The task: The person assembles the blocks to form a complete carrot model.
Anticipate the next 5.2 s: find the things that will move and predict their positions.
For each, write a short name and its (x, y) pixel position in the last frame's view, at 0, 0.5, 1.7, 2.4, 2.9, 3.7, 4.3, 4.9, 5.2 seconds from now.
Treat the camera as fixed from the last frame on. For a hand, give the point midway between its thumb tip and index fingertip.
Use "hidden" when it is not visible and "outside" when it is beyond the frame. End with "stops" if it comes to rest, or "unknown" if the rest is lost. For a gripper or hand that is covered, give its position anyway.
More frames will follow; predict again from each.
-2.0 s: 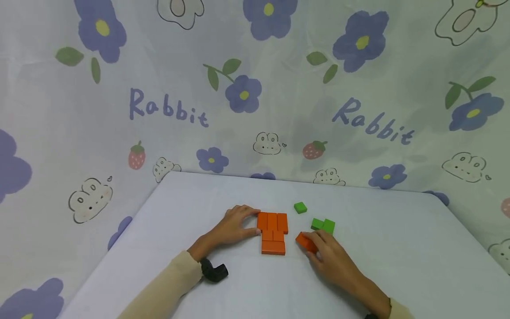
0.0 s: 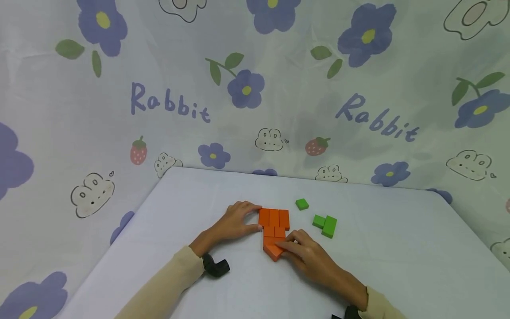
long green rectangular block: (329, 226) hidden (328, 216) (281, 200) (274, 206) stops
right hand: (276, 254) (303, 229) (331, 222) (281, 202) (273, 205) (301, 199) (320, 219) stops

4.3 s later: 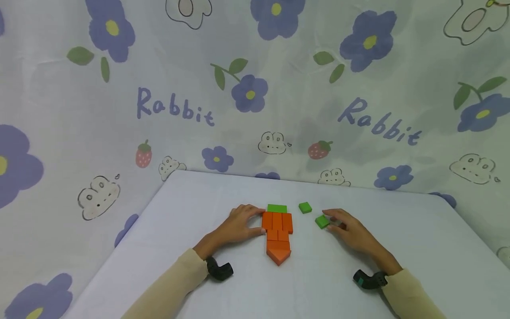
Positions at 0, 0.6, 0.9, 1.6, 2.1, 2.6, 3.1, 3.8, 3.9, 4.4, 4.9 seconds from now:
small green square block: (323, 222) (322, 223) (322, 224) (313, 210) (297, 199) (290, 202) stops
right hand: (323, 222) (322, 225) (322, 226) (312, 213) (295, 202) (287, 205) (287, 207) (291, 203) (296, 199) (310, 200) (310, 205)

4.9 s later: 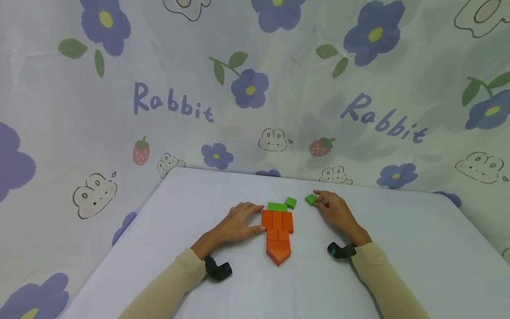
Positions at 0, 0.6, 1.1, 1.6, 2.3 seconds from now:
small green square block: (311, 199) (309, 200) (310, 201) (295, 189) (269, 196)
right hand: (312, 204) (309, 202) (311, 201) (294, 190) (267, 196)

